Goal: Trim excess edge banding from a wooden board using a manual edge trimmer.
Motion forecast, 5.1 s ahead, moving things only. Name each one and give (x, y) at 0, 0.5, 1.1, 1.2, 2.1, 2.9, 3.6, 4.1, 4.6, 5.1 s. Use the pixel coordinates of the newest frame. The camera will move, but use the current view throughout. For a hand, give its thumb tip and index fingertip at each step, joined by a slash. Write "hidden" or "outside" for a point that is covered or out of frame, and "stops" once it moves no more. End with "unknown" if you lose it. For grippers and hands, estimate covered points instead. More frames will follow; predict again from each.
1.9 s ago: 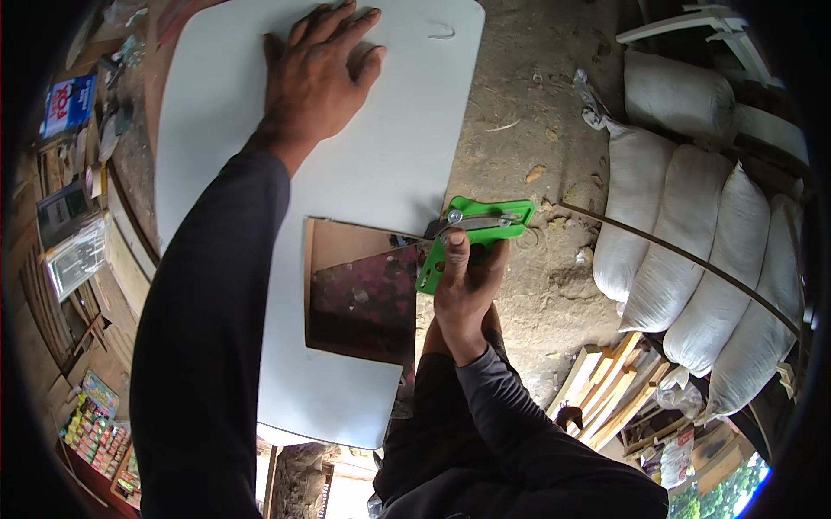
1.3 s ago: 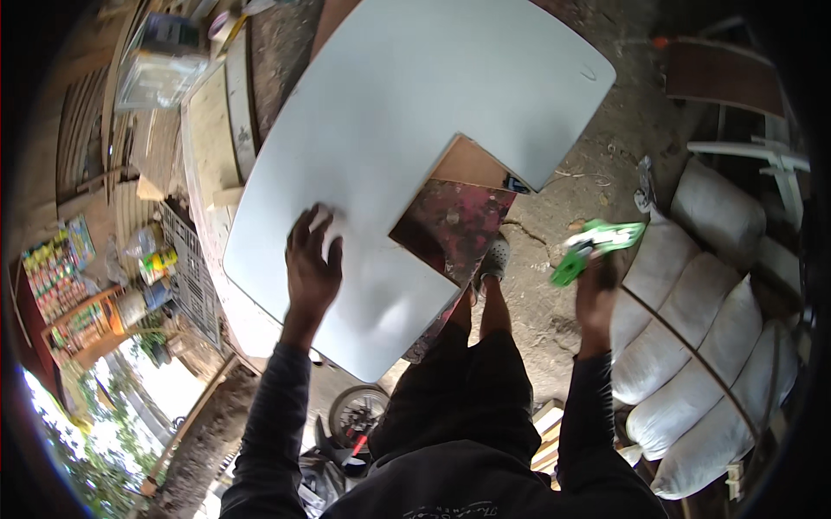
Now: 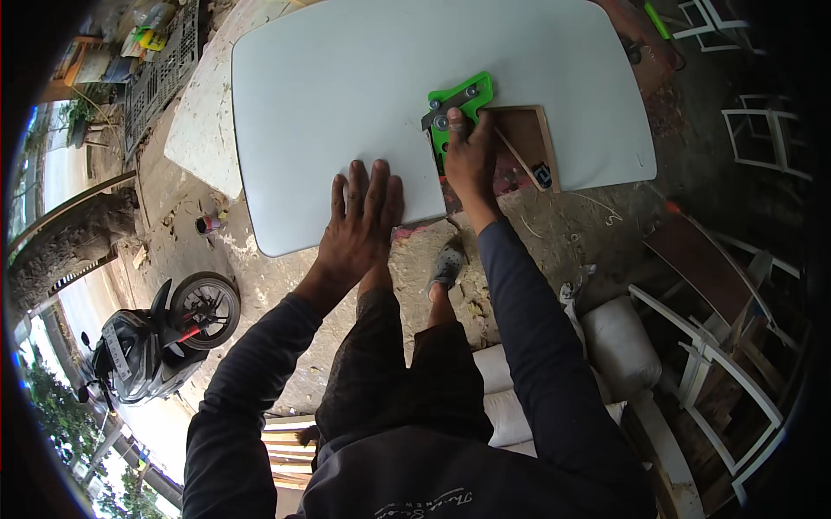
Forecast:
green manual edge trimmer: (454, 112) (456, 132) (467, 175) (467, 186) (459, 133) (468, 176) (510, 215) (532, 198) (532, 207) (525, 229)
left hand: (380, 219)/(391, 175) (386, 215)/(392, 172) (386, 212)/(392, 170) (386, 213)/(391, 171) (389, 212)/(397, 170) (387, 211)/(394, 169) (436, 217)/(442, 179) (461, 180)/(488, 142) (456, 178)/(501, 165) (461, 171)/(500, 159)
right hand: (453, 110)/(464, 110) (454, 133)/(465, 125) (465, 178)/(471, 170) (468, 183)/(470, 174) (459, 132)/(465, 127) (468, 179)/(473, 172) (519, 213)/(514, 214) (539, 201)/(535, 202) (531, 210)/(531, 205) (529, 232)/(524, 230)

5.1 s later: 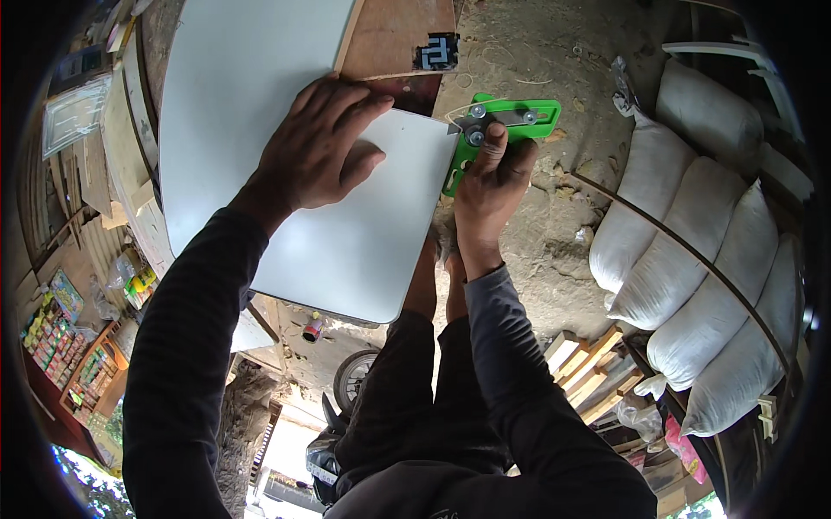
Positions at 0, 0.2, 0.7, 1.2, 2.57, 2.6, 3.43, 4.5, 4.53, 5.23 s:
green manual edge trimmer: (496, 126) (497, 128) (483, 182) (454, 254) (505, 110) (503, 111) (499, 140) (488, 284) (492, 281) (493, 190)
white laminated board with notch: (279, 78) (279, 78) (279, 78) (279, 78) (279, 78) (279, 78) (279, 78) (279, 78) (279, 78) (326, 64)
left hand: (372, 152)/(384, 99) (377, 153)/(385, 100) (382, 138)/(389, 93) (390, 135)/(392, 88) (385, 140)/(390, 94) (385, 139)/(389, 93) (384, 135)/(390, 90) (392, 238)/(398, 200) (399, 272)/(409, 241) (200, 68)/(214, 77)
right hand: (501, 128)/(498, 126) (503, 131)/(498, 131) (482, 193)/(484, 183) (452, 265)/(454, 259) (502, 112)/(500, 106) (503, 113)/(502, 106) (499, 146)/(498, 132) (484, 292)/(474, 278) (493, 288)/(480, 276) (498, 200)/(483, 180)

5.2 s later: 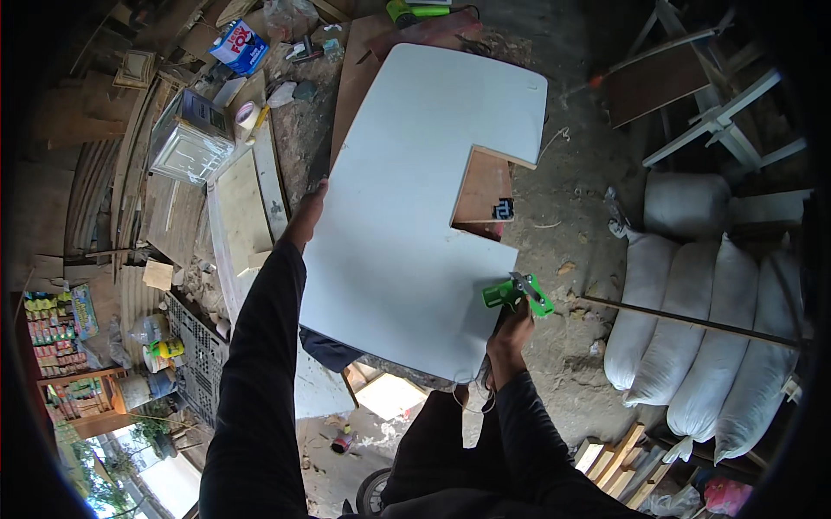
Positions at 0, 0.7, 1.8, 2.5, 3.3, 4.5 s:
green manual edge trimmer: (518, 292) (526, 165) (555, 146) (529, 161) (540, 166) (559, 190)
white laminated board with notch: (406, 208) (375, 267) (416, 274) stops
left hand: (315, 184)/(315, 195) (364, 363)/(378, 364) (479, 243)/(457, 215) (486, 233)/(468, 204) stops
right hand: (522, 297)/(511, 287) (532, 185)/(526, 175) (554, 148)/(547, 145) (533, 165)/(528, 163) (541, 163)/(538, 163) (561, 187)/(556, 188)

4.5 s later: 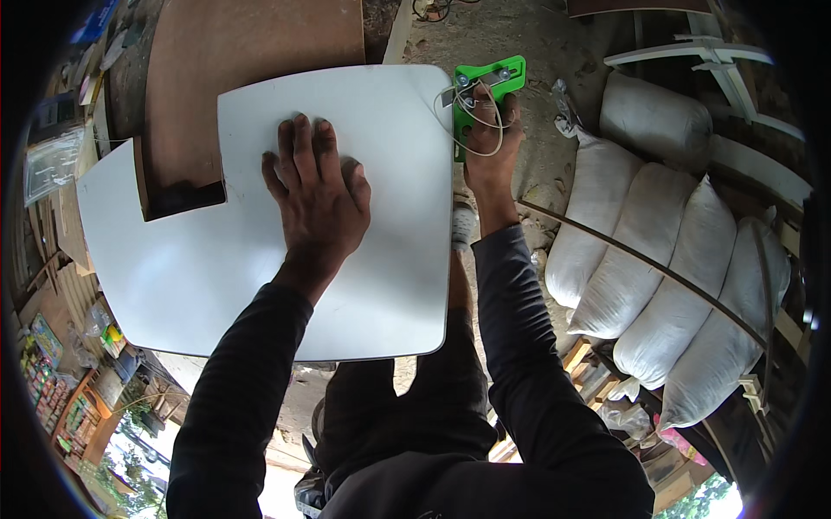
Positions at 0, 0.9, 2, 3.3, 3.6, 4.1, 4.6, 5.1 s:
green manual edge trimmer: (480, 91) (477, 107) (473, 116) (462, 285) (458, 309) (451, 334) (453, 333) (463, 321)
left hand: (350, 168)/(320, 126) (344, 163)/(315, 123) (344, 161)/(314, 123) (335, 142)/(293, 110) (337, 133)/(284, 101) (337, 134)/(282, 104) (337, 127)/(281, 94) (334, 135)/(282, 109)
right hand: (482, 88)/(477, 87) (477, 113)/(472, 105) (477, 118)/(472, 105) (461, 294)/(462, 283) (457, 317)/(456, 304) (452, 339)/(453, 326) (456, 340)/(460, 323) (463, 334)/(470, 309)

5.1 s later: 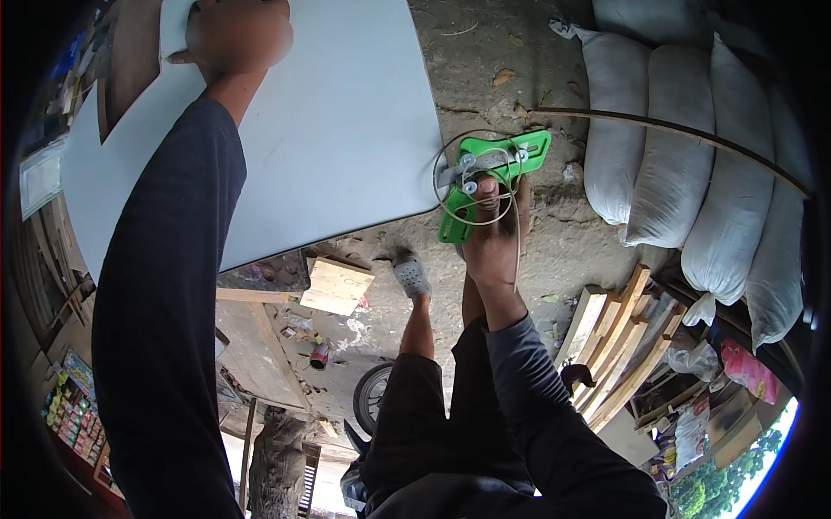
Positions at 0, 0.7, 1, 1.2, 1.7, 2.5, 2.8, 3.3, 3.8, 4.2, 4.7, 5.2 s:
green manual edge trimmer: (484, 169) (460, 227) (445, 236) (395, 255) (596, 284) (564, 240) (566, 230) (563, 221) (547, 196) (485, 20) outside outside
left hand: outside outside outside outside outside outside outside outside outside outside (325, 3)/outside (332, 13)/outside
right hand: (487, 180)/(493, 158) (457, 235)/(453, 224) (439, 238)/(438, 232) (388, 256)/(393, 246) (585, 300)/(590, 298) (562, 244)/(568, 245) (567, 234)/(569, 237) (563, 224)/(560, 224) (546, 200)/(541, 198) (480, 34)/(486, 20) outside outside

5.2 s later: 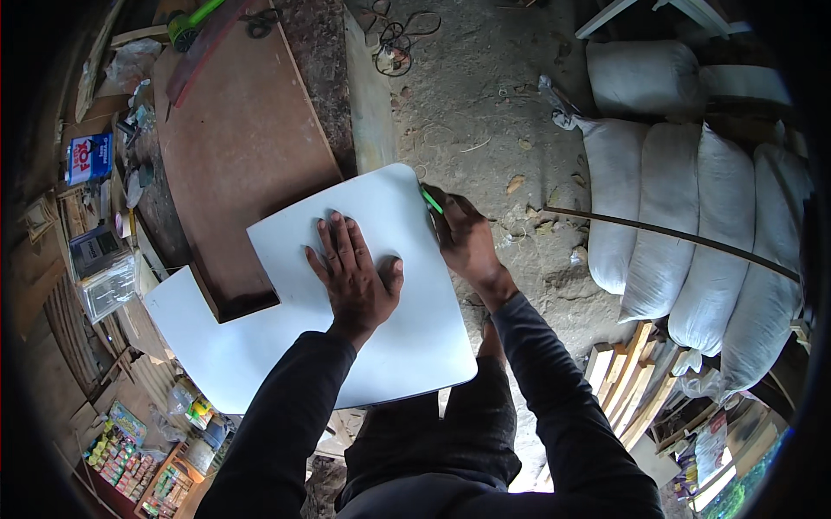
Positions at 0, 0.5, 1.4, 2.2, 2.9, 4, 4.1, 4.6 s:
green manual edge trimmer: (431, 201) (434, 199) (431, 189) (435, 185) (443, 205) (514, 385) (511, 388) (437, 397)
white laminated board with notch: (316, 308) (316, 308) (316, 308) (316, 308) (316, 308) (316, 308) (316, 308) (298, 308)
right hand: (441, 215)/(430, 189) (444, 209)/(430, 187) (438, 192)/(424, 173) (439, 187)/(426, 169) (452, 218)/(436, 198) (517, 382)/(514, 378) (512, 383)/(507, 380) (439, 399)/(431, 392)

